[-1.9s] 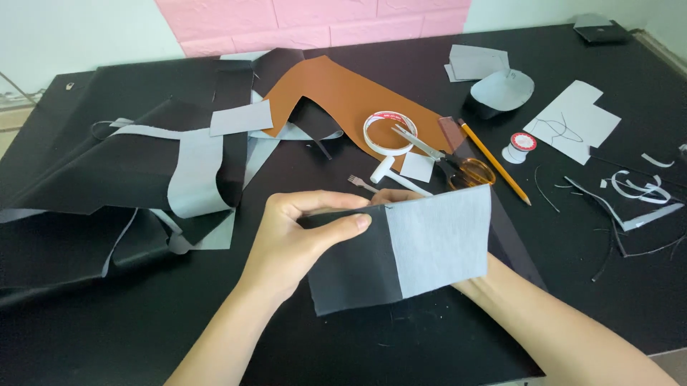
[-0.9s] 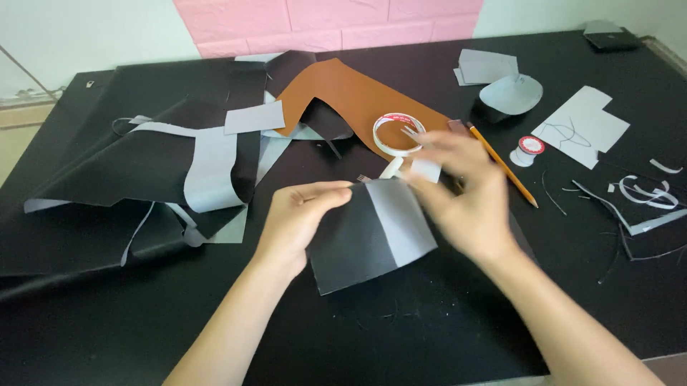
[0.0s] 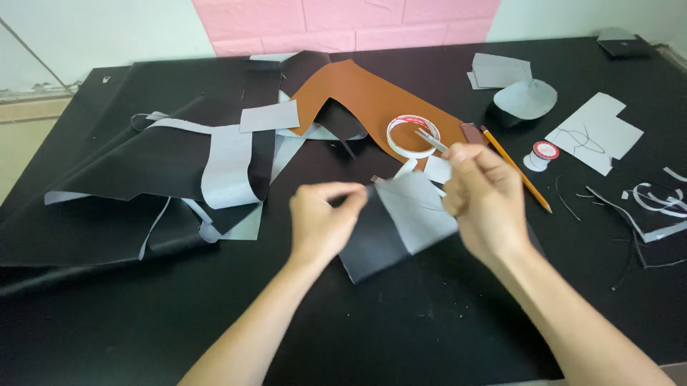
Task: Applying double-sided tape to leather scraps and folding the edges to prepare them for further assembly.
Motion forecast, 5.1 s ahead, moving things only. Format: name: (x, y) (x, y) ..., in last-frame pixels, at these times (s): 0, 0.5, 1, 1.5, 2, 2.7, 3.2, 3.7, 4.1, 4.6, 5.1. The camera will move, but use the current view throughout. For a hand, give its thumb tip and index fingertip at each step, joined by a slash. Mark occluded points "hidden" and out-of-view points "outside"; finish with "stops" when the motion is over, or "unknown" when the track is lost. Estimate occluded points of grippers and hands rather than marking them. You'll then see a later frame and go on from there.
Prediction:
black and grey leather piece: (392, 223) (309, 174) (230, 152) (363, 200) (379, 224) (389, 170) (393, 183) (436, 199) (409, 211) (411, 240) (397, 240)
sewing needle with black thread: (443, 157) (522, 124) (483, 148) (438, 174) (388, 203) hidden hidden hidden hidden hidden hidden
left hand: (365, 192)/(364, 185) (285, 151)/(274, 143) (191, 128)/(177, 124) (358, 175)/(358, 158) (384, 191)/(379, 179) (383, 197)/(390, 197) (402, 231)/(404, 230) (406, 234)/(401, 236) (414, 220)/(413, 223) (407, 219)/(407, 218) (397, 213)/(387, 156)
right hand: (459, 151)/(444, 158) (530, 119)/(525, 128) (615, 118)/(616, 126) (444, 166)/(440, 164) (393, 203)/(385, 198) (428, 203)/(417, 187) (423, 220)/(418, 206) (441, 226)/(427, 223) (417, 225)/(403, 214) (410, 215)/(396, 216) (411, 205)/(399, 210)

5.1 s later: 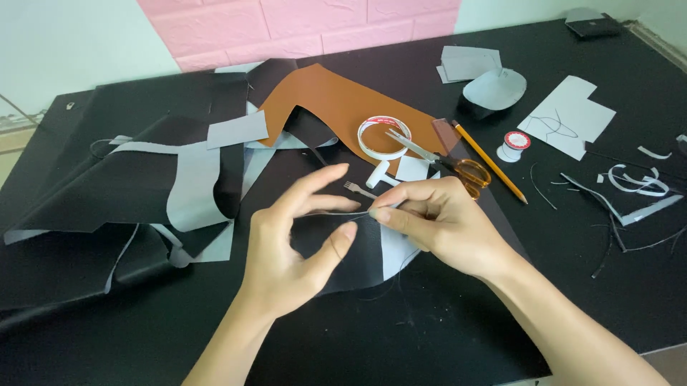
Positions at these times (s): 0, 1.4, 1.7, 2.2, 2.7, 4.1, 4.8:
black and grey leather piece: (363, 252) (356, 248) (351, 255) (351, 254) (352, 250) (331, 197) (348, 210)
sewing needle with black thread: hidden (364, 203) (364, 205) (366, 207) (364, 210) (359, 221) (362, 225)
left hand: (355, 226)/(344, 166) (346, 211)/(345, 195) (346, 211)/(349, 196) (346, 212)/(349, 200) (349, 216)/(348, 206) (346, 232)/(345, 231) (339, 222)/(345, 233)
right hand: (378, 213)/(366, 219) (375, 215)/(370, 228) (376, 216)/(368, 225) (375, 218)/(371, 229) (375, 221)/(370, 233) (370, 221)/(359, 223) (373, 222)/(364, 230)

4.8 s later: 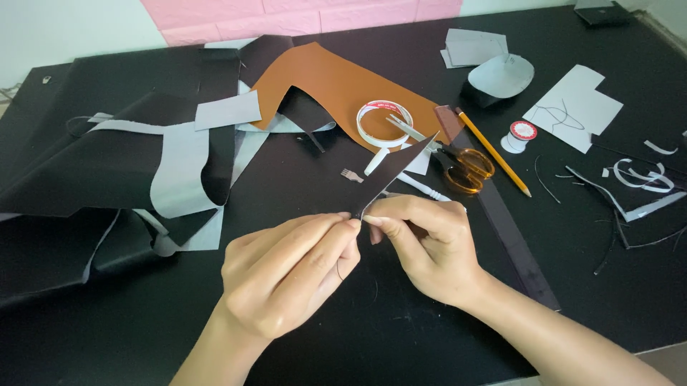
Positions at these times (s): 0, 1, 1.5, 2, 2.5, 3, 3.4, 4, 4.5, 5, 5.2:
black and grey leather piece: (349, 202) (364, 251) (377, 275) (381, 268) (356, 252) (356, 272) (365, 249) (230, 178) (167, 162) (253, 180) (345, 256)
left hand: (340, 215)/(346, 228) (362, 226)/(365, 185) (361, 238)/(365, 226) (364, 230)/(370, 219) (341, 205)/(346, 195) (367, 217)/(372, 225) (341, 208)/(348, 209) (198, 145)/(203, 141) (112, 145)/(129, 159) (217, 150)/(219, 141) (341, 202)/(342, 195)
right hand: (375, 214)/(365, 223) (372, 226)/(366, 234) (377, 222)/(363, 224) (370, 213)/(362, 217) (422, 134)/(402, 126) (364, 201)/(350, 209) (444, 152)/(418, 165) (557, 87)/(539, 99) (638, 87)/(617, 101) (495, 111)/(481, 110) (360, 228)/(366, 211)

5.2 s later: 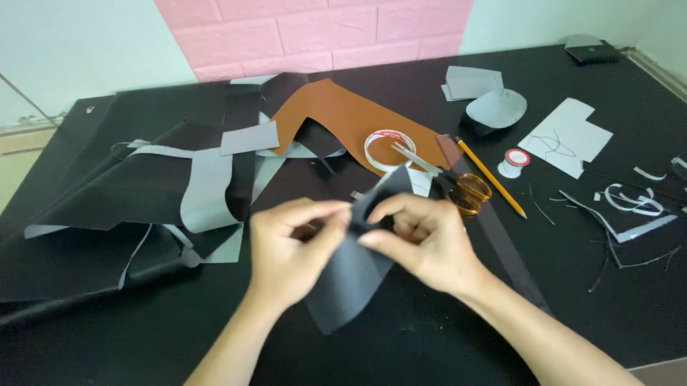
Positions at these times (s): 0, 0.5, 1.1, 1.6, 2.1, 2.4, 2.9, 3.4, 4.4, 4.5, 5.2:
black and grey leather piece: (352, 263) (354, 270) (357, 285) (357, 289) (345, 282) (352, 272) (353, 271) (351, 291) (355, 304) (355, 304) (350, 300)
sewing needle with black thread: hidden hidden hidden hidden hidden (437, 180) (380, 219) (378, 218) (391, 208) (391, 208) (389, 245)
left hand: (350, 215)/(350, 209) (352, 221)/(359, 213) (360, 229)/(366, 220) (360, 232)/(368, 227) (347, 226)/(352, 220) (348, 226)/(356, 219) (352, 229)/(357, 214) (358, 235)/(364, 227) (372, 244)/(376, 247) (372, 244)/(377, 247) (367, 240)/(372, 245)
right hand: (365, 240)/(371, 225) (372, 229)/(362, 232) (398, 202)/(389, 207) (401, 209)/(399, 218) (381, 270)/(384, 244) (434, 193)/(416, 180) (394, 228)/(393, 233) (391, 225)/(391, 230) (398, 222)/(398, 217) (399, 223)/(399, 218) (402, 241)/(405, 243)

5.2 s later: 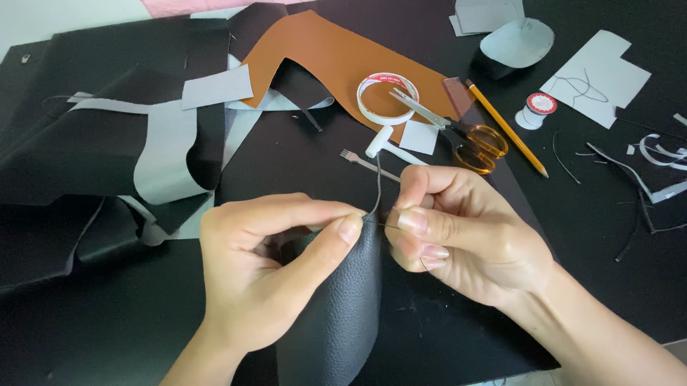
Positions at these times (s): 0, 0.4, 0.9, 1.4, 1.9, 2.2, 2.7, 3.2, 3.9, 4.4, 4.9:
black and grey leather piece: (337, 300) (335, 304) (338, 303) (371, 312) (366, 237) (367, 227) (372, 227) (375, 242) (371, 244) stops
sewing needle with black thread: (389, 225) (382, 229) (401, 189) (383, 185) (415, 149) (363, 215) (378, 195) (382, 196) (378, 200) (377, 202) (374, 210)
left hand: (359, 220)/(365, 225) (359, 224)/(365, 229) (364, 229)/(372, 237) (412, 282)/(379, 207) (359, 215)/(364, 187) (358, 212)/(369, 187) (366, 215)/(373, 186) (365, 214)/(361, 208) (366, 214)/(352, 211) (365, 214)/(352, 217) (367, 218)/(352, 217)
right hand: (406, 220)/(410, 222) (406, 230)/(411, 239) (412, 202)/(416, 202) (396, 198)/(398, 201) (427, 164)/(415, 173) (383, 216)/(378, 219) (403, 198)/(394, 208) (399, 202)/(404, 218) (395, 208)/(400, 223) (396, 209)/(403, 227) (392, 218)/(395, 232)

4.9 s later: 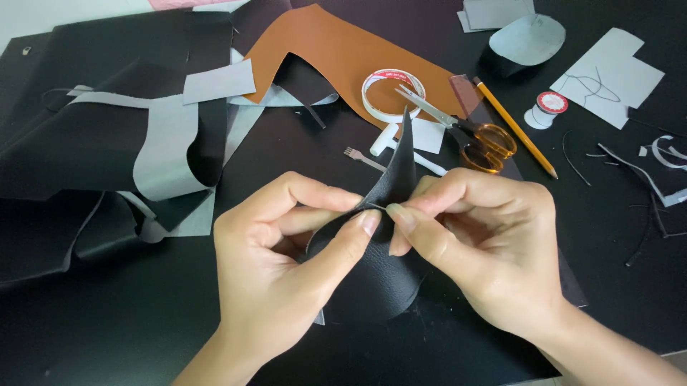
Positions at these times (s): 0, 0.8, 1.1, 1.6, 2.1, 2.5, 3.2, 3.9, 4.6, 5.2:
black and grey leather piece: (374, 247) (372, 248) (374, 248) (372, 247) (324, 174) (319, 174) (407, 242) (402, 248) (358, 226) (375, 257)
sewing needle with black thread: (380, 207) (378, 227) (385, 204) (382, 203) (366, 201) (370, 207) (368, 194) hidden hidden hidden
left hand: (372, 215)/(357, 214) (375, 218)/(358, 212) (374, 218)/(358, 215) (375, 218)/(360, 212) (355, 225)/(345, 216) (348, 231)/(351, 228) (366, 213)/(356, 194) (370, 203)/(374, 195) (342, 180)/(347, 164) (378, 194)/(380, 182)
right hand: (398, 215)/(401, 230) (392, 235)/(398, 245) (405, 211)/(413, 229) (402, 210)/(408, 229) (381, 204)/(374, 205) (380, 205)/(375, 210) (381, 182)/(374, 203) (393, 170)/(374, 167) (380, 169)/(382, 128) (390, 180)/(367, 206)

